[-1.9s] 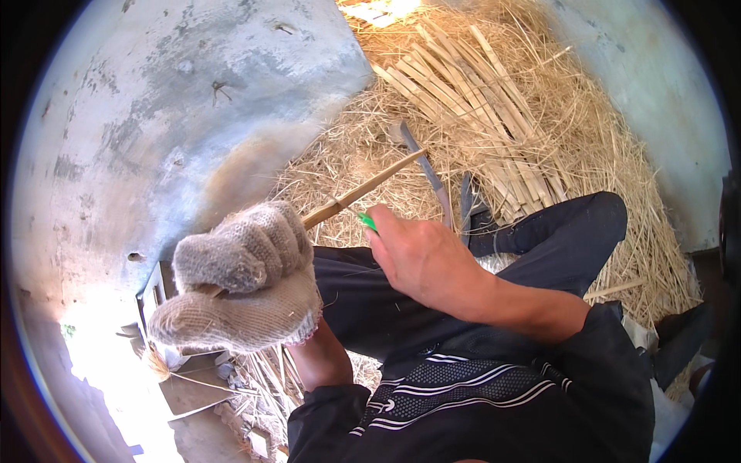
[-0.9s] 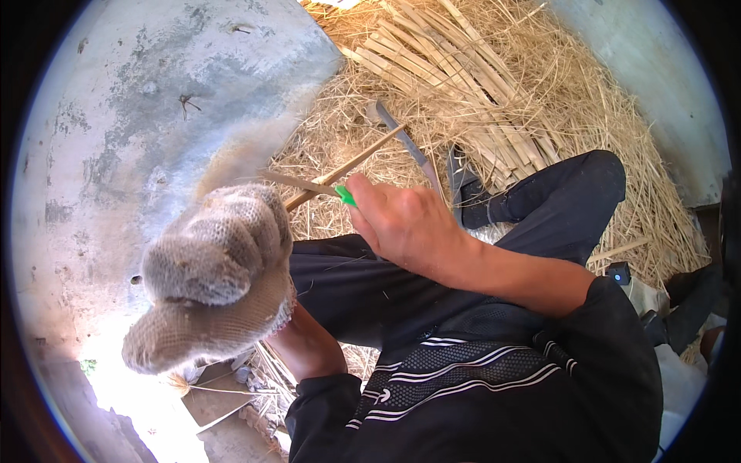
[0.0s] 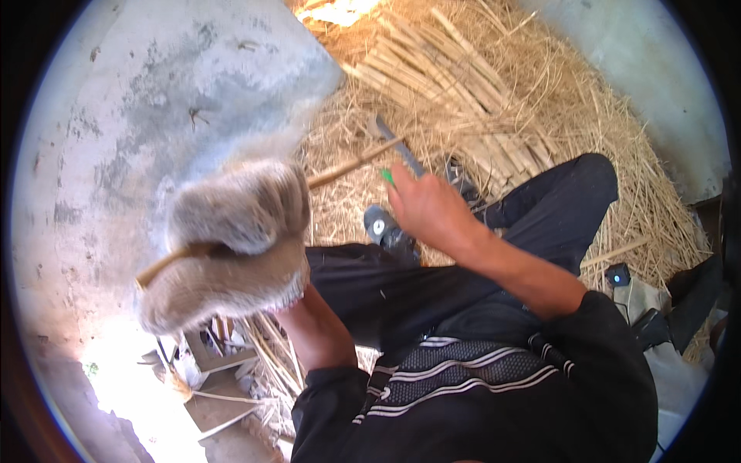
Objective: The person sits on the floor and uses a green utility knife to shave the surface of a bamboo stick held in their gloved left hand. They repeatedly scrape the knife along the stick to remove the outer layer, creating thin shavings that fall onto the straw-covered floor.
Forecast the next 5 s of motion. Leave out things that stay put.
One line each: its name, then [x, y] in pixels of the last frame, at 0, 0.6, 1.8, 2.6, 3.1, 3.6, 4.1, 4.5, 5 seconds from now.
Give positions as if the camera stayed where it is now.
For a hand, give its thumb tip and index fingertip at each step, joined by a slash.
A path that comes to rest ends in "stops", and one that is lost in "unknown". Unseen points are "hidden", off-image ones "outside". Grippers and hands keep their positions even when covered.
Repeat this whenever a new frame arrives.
bamboo stick: [324, 177] [338, 187] [328, 208] [283, 228] [263, 242] [298, 233] [294, 217] [319, 218] [256, 255]
green utility knife: [386, 175] [364, 206] [382, 206] [385, 206] [365, 215] [360, 217] [380, 201] [381, 201] [408, 186]
left hand: [158, 345]/[252, 259] [184, 369]/[277, 271] [213, 329]/[266, 228] [125, 309]/[205, 252] [136, 339]/[202, 286] [193, 319]/[251, 253] [236, 205]/[257, 194] [247, 196]/[251, 204] [106, 365]/[158, 330]
right hand: [391, 191]/[402, 181] [371, 230]/[382, 219] [389, 228]/[389, 208] [398, 223]/[414, 255] [378, 244]/[387, 246] [379, 235]/[384, 220] [387, 221]/[389, 215] [387, 215]/[399, 205] [397, 202]/[403, 218]

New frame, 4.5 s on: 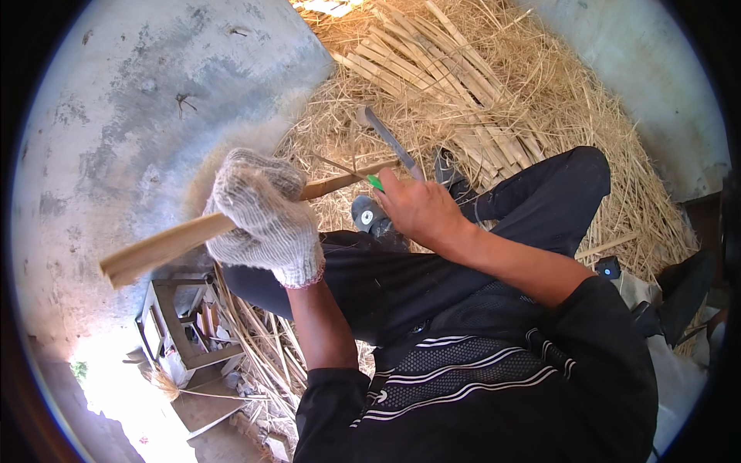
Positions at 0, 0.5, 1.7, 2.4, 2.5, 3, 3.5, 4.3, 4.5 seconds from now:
bamboo stick: [310, 191] [240, 225] [248, 63] [206, 197] [200, 209] [246, 246] [276, 244] [281, 234] [280, 225]
green utility knife: [373, 181] [403, 164] [330, 91] [375, 120] [384, 129] [353, 225] [370, 214] [318, 251] [341, 220]
left hand: [234, 164]/[237, 176] [76, 355]/[131, 314] [86, 93]/[90, 85] unknown
right hand: [379, 195]/[391, 185] [391, 179]/[396, 197] [324, 109]/[322, 114] [363, 128]/[360, 119] [372, 133]/[372, 124] [357, 237]/[364, 229] [375, 233]/[377, 223] [338, 269]/[343, 253] [363, 232]/[365, 219]

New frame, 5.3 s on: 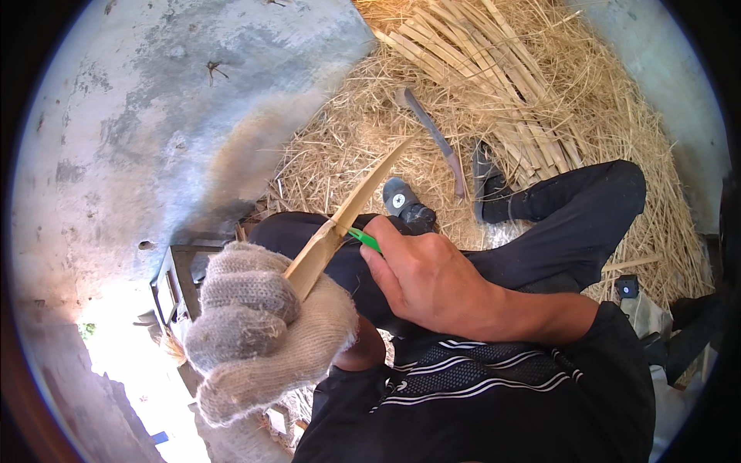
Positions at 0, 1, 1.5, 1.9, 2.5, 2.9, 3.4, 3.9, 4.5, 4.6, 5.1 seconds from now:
bamboo stick: [342, 220] [357, 210] [352, 203] [356, 205] [349, 212] [346, 200] [359, 198] [361, 182] [335, 182] [325, 183] [323, 187]
green utility knife: [361, 236] [379, 219] [390, 188] [423, 167] [368, 198] [388, 194] [385, 187] [463, 172] [376, 178] [361, 186] [385, 168]
left hand: [197, 398]/[261, 326] [230, 414]/[262, 323] [211, 399]/[251, 314] [219, 402]/[258, 314] [228, 420]/[272, 327] [217, 402]/[257, 315] [243, 426]/[281, 329] [225, 405]/[259, 309] [177, 364]/[239, 288] [167, 359]/[228, 288] [181, 360]/[235, 288]
right hand: [375, 250]/[384, 237] [390, 234]/[401, 221] [400, 213]/[399, 199] [430, 194]/[432, 180] [389, 210]/[396, 199] [397, 206]/[406, 197] [397, 199]/[405, 189] [454, 183]/[459, 180] [384, 196]/[392, 186] [378, 197]/[388, 187] [394, 180]/[401, 171]

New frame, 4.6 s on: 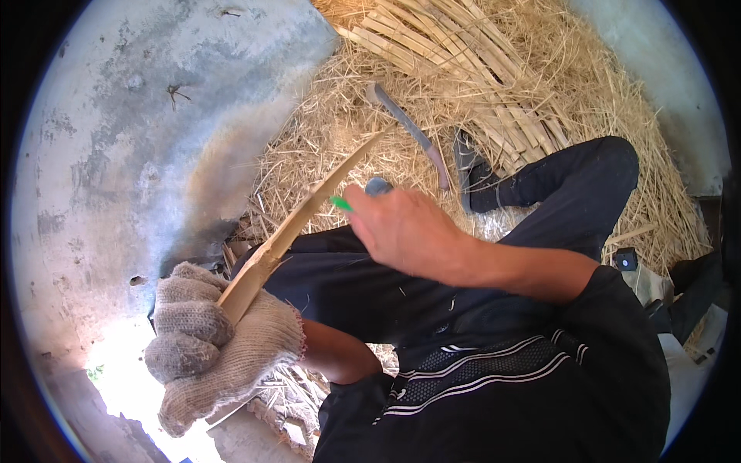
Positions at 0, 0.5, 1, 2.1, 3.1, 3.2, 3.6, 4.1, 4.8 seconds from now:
bamboo stick: [295, 223] [294, 228] [321, 224] [317, 218] [332, 209] [332, 217] [312, 225] [297, 242] [310, 214]
green utility knife: [340, 203] [359, 182] [404, 168] [374, 154] [398, 136] [434, 137] [358, 127] [329, 195] [385, 149]
left hand: [176, 440]/[215, 354] [188, 434]/[223, 350] outside/[264, 370] [224, 456]/[242, 384] [234, 449]/[257, 396] [253, 438]/[271, 382] [230, 448]/[244, 389] [225, 442]/[246, 364] [224, 436]/[246, 370]
right hand: [360, 212]/[369, 200] [376, 188]/[382, 177] [416, 180]/[417, 175] [386, 176]/[391, 169] [416, 151]/[421, 146] [435, 147]/[443, 142] [372, 162]/[378, 157] [362, 190]/[369, 181] [399, 166]/[404, 162]

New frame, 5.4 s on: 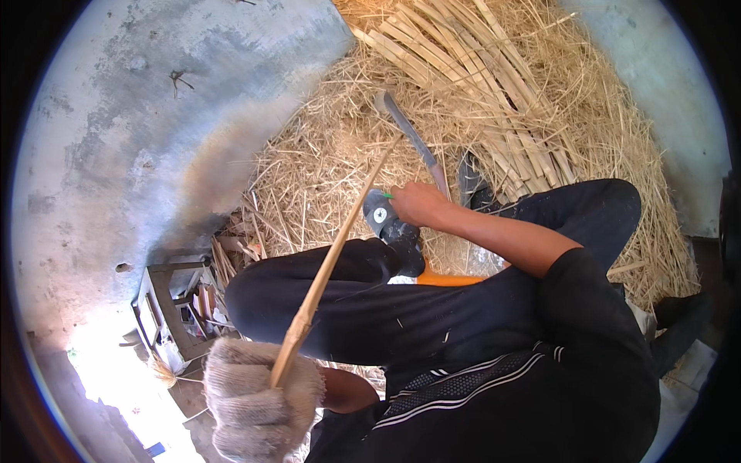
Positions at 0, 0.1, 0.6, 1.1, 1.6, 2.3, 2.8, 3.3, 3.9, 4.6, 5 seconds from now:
bamboo stick: [331, 257] [326, 255] [319, 255] [338, 260] [345, 259] [300, 265] [287, 253] [286, 241] [296, 234] [289, 233] [276, 236]
green utility knife: [387, 194] [408, 196] [441, 213] [438, 226] [438, 226] [438, 226] [433, 217] [371, 168] [386, 164] [387, 163] [377, 162]
left hand: outside/[272, 428] outside/[265, 423] [237, 461]/[260, 417] [288, 395]/[294, 410] outside/[297, 441] outside/[239, 392] [219, 453]/[227, 380] [197, 441]/[216, 366] [196, 440]/[219, 370] [178, 417]/[203, 351] [174, 411]/[198, 349]
right hand: [408, 206]/[408, 202] [421, 207]/[423, 204] [445, 212]/[454, 209] [381, 148]/[391, 160] [385, 141]/[389, 150] [368, 112]/[378, 107] [448, 224]/[448, 219] [397, 188]/[395, 173] [400, 181]/[404, 171] [392, 173]/[400, 168] [391, 173]/[398, 169]

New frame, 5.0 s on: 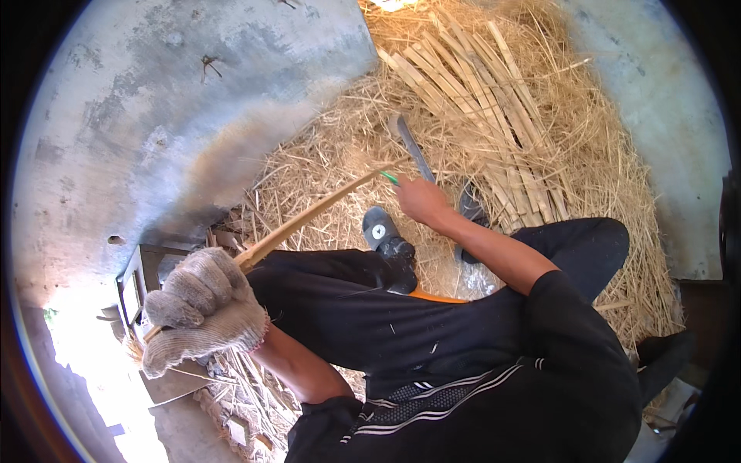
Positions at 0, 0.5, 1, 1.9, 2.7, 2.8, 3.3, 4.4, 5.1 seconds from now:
bamboo stick: [295, 222] [297, 219] [292, 230] [321, 212] [309, 219] [316, 215] [304, 227] [306, 236] [310, 235]
green utility knife: [389, 177] [373, 177] [453, 185] [392, 183] [392, 181] [413, 179] [376, 183] [428, 183] [417, 180]
left hand: [158, 376]/[197, 318] [154, 368]/[198, 313] [147, 361]/[190, 315] [164, 386]/[202, 322] [162, 391]/[200, 330] [163, 389]/[201, 330] [168, 388]/[205, 332] [181, 400]/[220, 346] [184, 406]/[216, 351]
right hand: [400, 191]/[406, 188] [383, 193]/[389, 184] [449, 198]/[454, 190] [392, 193]/[399, 190] [396, 191]/[403, 188] [404, 187]/[412, 184] [380, 195]/[387, 187] [420, 191]/[426, 186] [417, 188]/[419, 182]

